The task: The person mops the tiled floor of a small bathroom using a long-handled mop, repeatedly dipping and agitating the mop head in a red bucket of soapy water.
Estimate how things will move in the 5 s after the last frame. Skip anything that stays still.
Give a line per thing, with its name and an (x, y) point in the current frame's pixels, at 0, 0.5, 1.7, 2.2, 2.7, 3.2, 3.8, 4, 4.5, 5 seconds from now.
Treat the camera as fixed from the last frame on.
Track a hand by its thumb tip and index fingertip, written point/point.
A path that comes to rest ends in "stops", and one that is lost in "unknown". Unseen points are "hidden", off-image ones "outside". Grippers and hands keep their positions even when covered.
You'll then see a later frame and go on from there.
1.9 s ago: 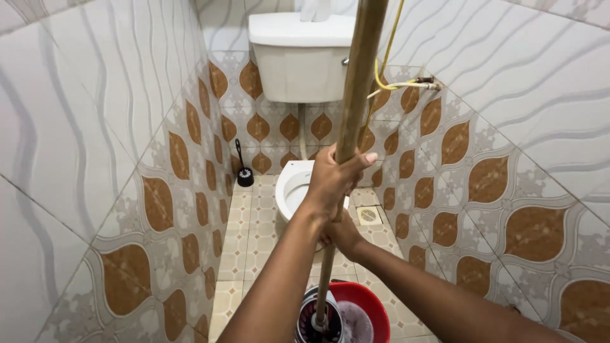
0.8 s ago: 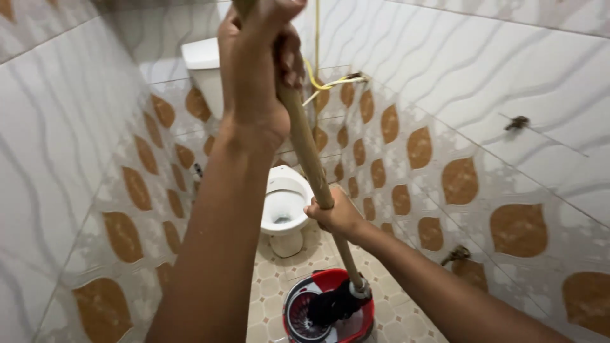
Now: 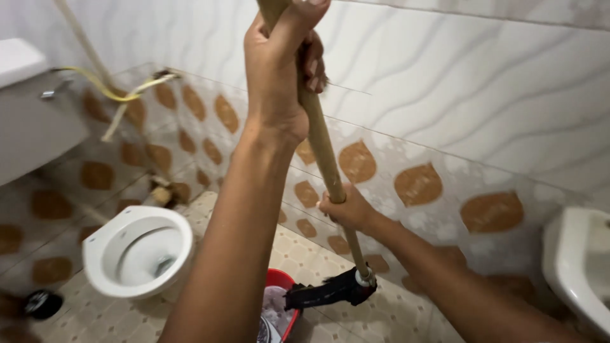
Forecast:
wooden-handled mop with dark strings: (326, 160) (415, 193) (389, 225) (335, 231) (303, 243) (293, 232) (325, 265) (348, 265) (378, 263) (377, 273)
left hand: (319, 2)/(304, 37) (440, 98)/(421, 115) (409, 183)/(403, 189) (351, 185)/(346, 190) (314, 189)/(308, 198) (295, 162)/(287, 172) (302, 202)/(268, 205) (333, 196)/(305, 195) (375, 192)/(355, 189) (361, 209)/(329, 204)
right hand: (320, 204)/(329, 212) (404, 235)/(411, 243) (370, 249)/(380, 256) (321, 246)/(316, 243) (293, 252)/(294, 249) (291, 272)/(287, 264) (336, 295)/(337, 292) (351, 293)/(352, 289) (372, 291)/(375, 288) (380, 304)/(379, 298)

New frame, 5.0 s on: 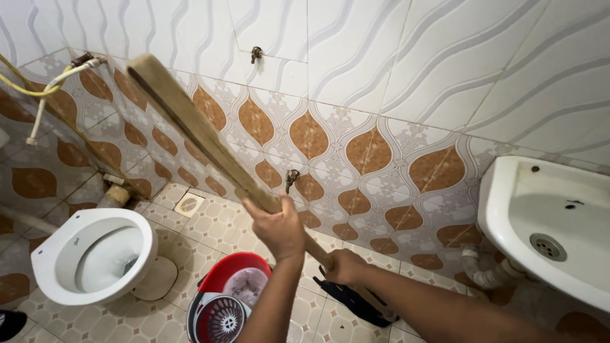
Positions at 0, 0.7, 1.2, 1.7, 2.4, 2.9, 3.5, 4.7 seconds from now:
wooden-handled mop with dark strings: (315, 251) (342, 258) (396, 270) (392, 255) (303, 228) (240, 250) (240, 254) (296, 278)
left hand: (283, 192)/(251, 191) (315, 210)/(280, 214) (377, 225)/(345, 220) (382, 209)/(363, 196) (289, 173)/(280, 185) (220, 200)/(216, 214) (209, 189)/(210, 205) (254, 238)/(250, 240)
right hand: (328, 277)/(328, 271) (361, 287)/(360, 284) (404, 293)/(404, 293) (400, 292)/(399, 276) (308, 250)/(313, 249) (247, 268)/(246, 267) (256, 280)/(247, 275) (319, 305)/(322, 298)

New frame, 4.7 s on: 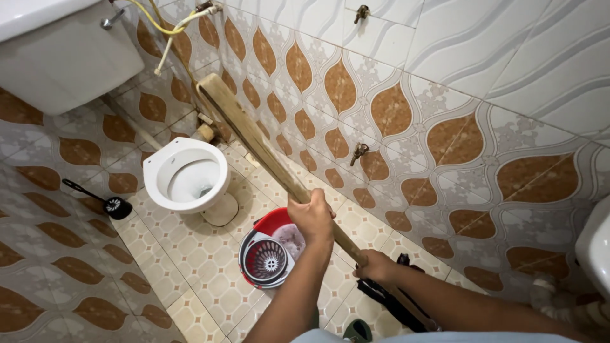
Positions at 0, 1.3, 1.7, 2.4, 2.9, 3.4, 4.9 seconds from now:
wooden-handled mop with dark strings: (343, 240) (414, 260) (412, 246) (347, 188) (288, 165) (289, 184) (327, 250)
left hand: (318, 189)/(314, 190) (410, 216)/(403, 215) (424, 197)/(415, 198) (352, 129)/(344, 133) (289, 102)/(278, 107) (285, 98)/(282, 101) (322, 183)/(317, 187)
right hand: (355, 273)/(359, 268) (420, 292)/(425, 289) (404, 269)/(414, 273) (344, 212)/(356, 220) (287, 187)/(300, 188) (288, 208)/(294, 208) (328, 285)/(333, 286)

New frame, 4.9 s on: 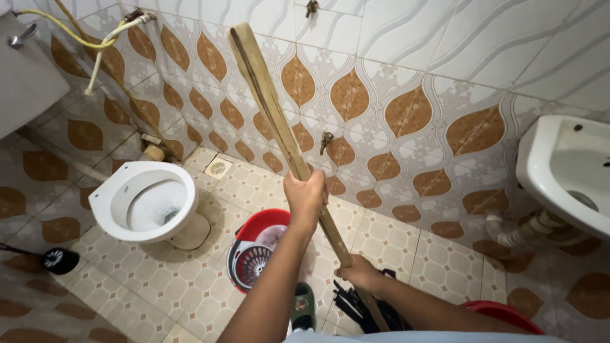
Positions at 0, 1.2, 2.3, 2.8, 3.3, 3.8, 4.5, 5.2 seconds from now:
wooden-handled mop with dark strings: (333, 236) (304, 134) (279, 140) (291, 146) (306, 162) (313, 188) (286, 241) (319, 267)
left hand: (320, 172)/(316, 176) (312, 79)/(305, 83) (277, 62)/(274, 71) (277, 73)/(272, 83) (302, 95)/(296, 94) (313, 125)/(327, 144) (258, 206)/(276, 220) (243, 240)/(260, 245)
right hand: (337, 272)/(341, 272) (300, 154)/(309, 158) (270, 166)/(265, 156) (284, 179)/(275, 172) (298, 199)/(289, 195) (313, 226)/(300, 220) (296, 270)/(285, 264) (338, 278)/(322, 274)

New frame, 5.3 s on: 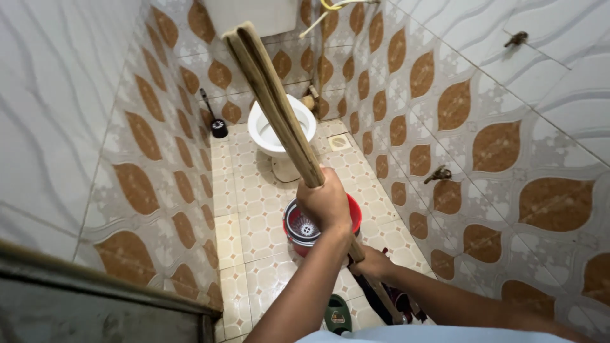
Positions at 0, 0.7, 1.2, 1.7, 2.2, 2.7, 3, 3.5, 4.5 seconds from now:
wooden-handled mop with dark strings: (351, 242) (359, 238) (379, 249) (397, 255) (418, 245) (396, 196) (336, 178) (314, 188) (426, 218)
left hand: (320, 164)/(326, 178) (337, 168)/(339, 179) (360, 187)/(363, 197) (386, 194)/(386, 204) (423, 169)/(423, 177) (396, 89)/(395, 98) (277, 53)/(282, 51) (215, 68)/(212, 66) (436, 135)/(428, 137)
right hand: (356, 271)/(347, 258) (361, 271)/(354, 256) (385, 284)/(384, 274) (399, 293)/(398, 287) (414, 299)/(419, 298) (404, 273)/(415, 276) (378, 257)/(384, 257) (378, 276)/(388, 269) (432, 315)/(439, 314)

